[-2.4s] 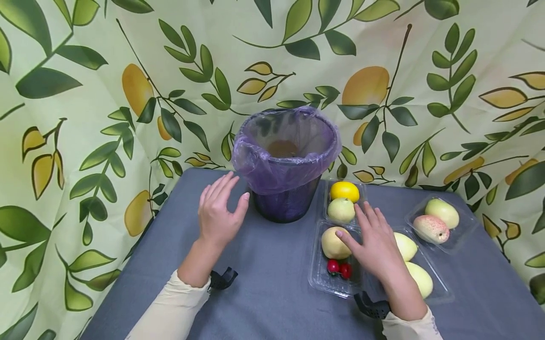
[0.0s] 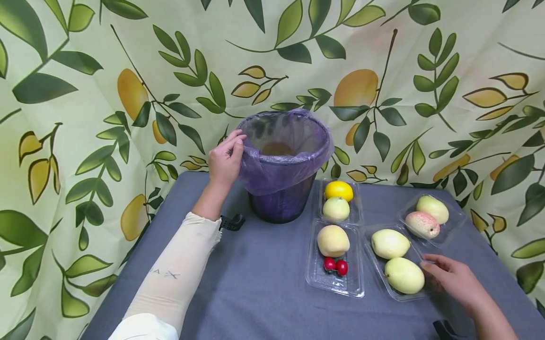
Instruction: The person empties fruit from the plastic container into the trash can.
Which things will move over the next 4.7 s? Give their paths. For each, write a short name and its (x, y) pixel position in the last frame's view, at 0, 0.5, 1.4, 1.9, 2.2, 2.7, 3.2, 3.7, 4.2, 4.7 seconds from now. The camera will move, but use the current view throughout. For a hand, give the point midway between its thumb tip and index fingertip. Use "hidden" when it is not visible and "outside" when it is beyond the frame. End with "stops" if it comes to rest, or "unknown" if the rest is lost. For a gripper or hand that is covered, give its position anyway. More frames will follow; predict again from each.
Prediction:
clear plastic tray: (400, 263) (399, 264) (399, 268) (405, 274) (411, 276) (420, 272) (421, 253) (418, 230) (392, 189) (379, 160)
pale yellow mango: (391, 244) (390, 245) (393, 249) (398, 254) (404, 254) (412, 248) (415, 229) (413, 204) (392, 170) (381, 142)
pale yellow mango: (404, 276) (399, 278) (396, 280) (402, 287) (407, 289) (415, 285) (415, 266) (411, 240) (385, 199) (373, 169)
right hand: (429, 260) (418, 266) (416, 266) (427, 269) (433, 271) (445, 267) (449, 249) (444, 220) (426, 185) (417, 158)

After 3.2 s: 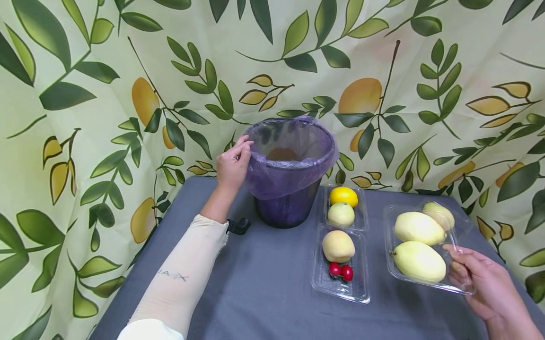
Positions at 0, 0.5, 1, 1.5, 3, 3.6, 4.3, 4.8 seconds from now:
clear plastic tray: (424, 249) (418, 221) (401, 187) (390, 163) (312, 129) (303, 133) (305, 136) (306, 137)
pale yellow mango: (419, 229) (415, 200) (400, 171) (390, 148) (317, 111) (304, 117) (306, 120) (306, 122)
pale yellow mango: (419, 262) (412, 230) (395, 197) (384, 172) (307, 136) (296, 143) (298, 148) (296, 149)
right hand: (455, 254) (449, 224) (431, 190) (421, 164) (341, 123) (328, 125) stops

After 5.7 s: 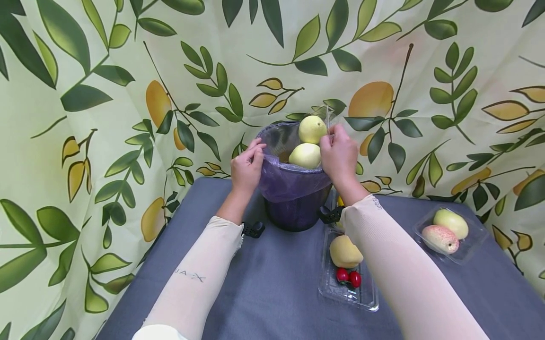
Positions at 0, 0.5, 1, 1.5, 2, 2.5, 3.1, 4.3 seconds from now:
clear plastic tray: (313, 143) (311, 144) (310, 144) (309, 145) (306, 143) (306, 140) (303, 130) (389, 169)
right hand: (332, 135) (329, 137) (327, 137) (326, 137) (327, 137) (328, 135) (334, 125) (422, 175)

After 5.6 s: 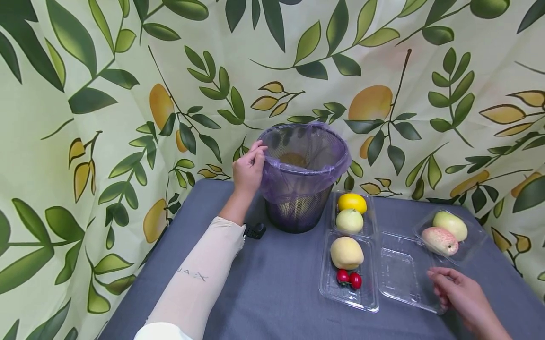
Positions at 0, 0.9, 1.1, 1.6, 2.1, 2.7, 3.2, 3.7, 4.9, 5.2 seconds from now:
right hand: (433, 276) (447, 276) (458, 274) (495, 268) (484, 263) (477, 257) (474, 257) (474, 257) (482, 249) (484, 244)

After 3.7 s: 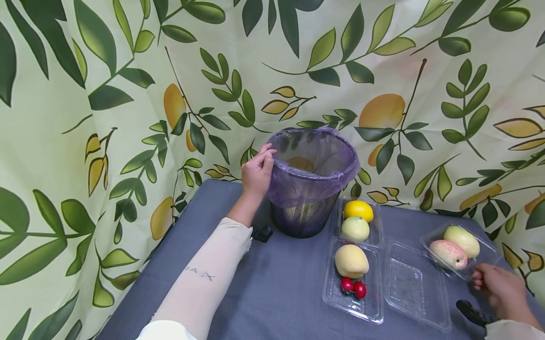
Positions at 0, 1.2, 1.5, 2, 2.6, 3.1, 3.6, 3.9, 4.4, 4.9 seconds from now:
clear plastic tray: (460, 251) (463, 249) (464, 242) (461, 233) (448, 218) (435, 207) (430, 195) (428, 188) (422, 174) (414, 161)
pink speckled fruit: (448, 254) (453, 252) (454, 246) (451, 236) (437, 224) (426, 212) (422, 201) (419, 193) (412, 181) (404, 168)
yellow-green fruit: (462, 241) (467, 237) (467, 231) (465, 220) (450, 205) (438, 192) (434, 181) (433, 173) (430, 160) (422, 147)
right hand: (484, 271) (493, 263) (495, 258) (491, 247) (479, 231) (466, 215) (462, 203) (458, 195) (453, 180) (445, 167)

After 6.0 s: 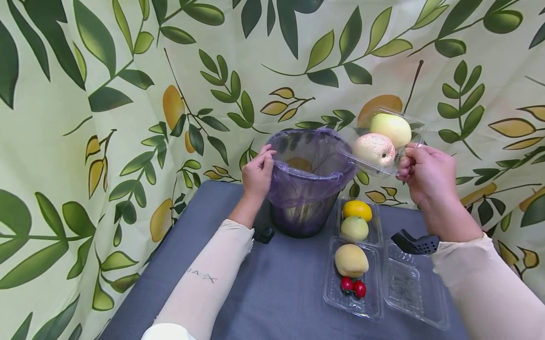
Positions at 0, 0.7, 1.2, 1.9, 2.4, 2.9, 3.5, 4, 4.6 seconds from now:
clear plastic tray: (382, 143) (358, 139) (343, 139) (334, 139) (332, 140) (329, 143) stops
pink speckled fruit: (374, 150) (347, 148) (333, 148) (322, 150) (319, 150) (317, 155) (316, 157) stops
yellow-green fruit: (391, 129) (365, 128) (352, 127) (342, 128) (342, 129) (337, 130) (336, 131) (333, 132) (331, 134)
right hand: (410, 149) (380, 145) (366, 143) (359, 139) (357, 141) (355, 143) (354, 144) (352, 145) (349, 145)

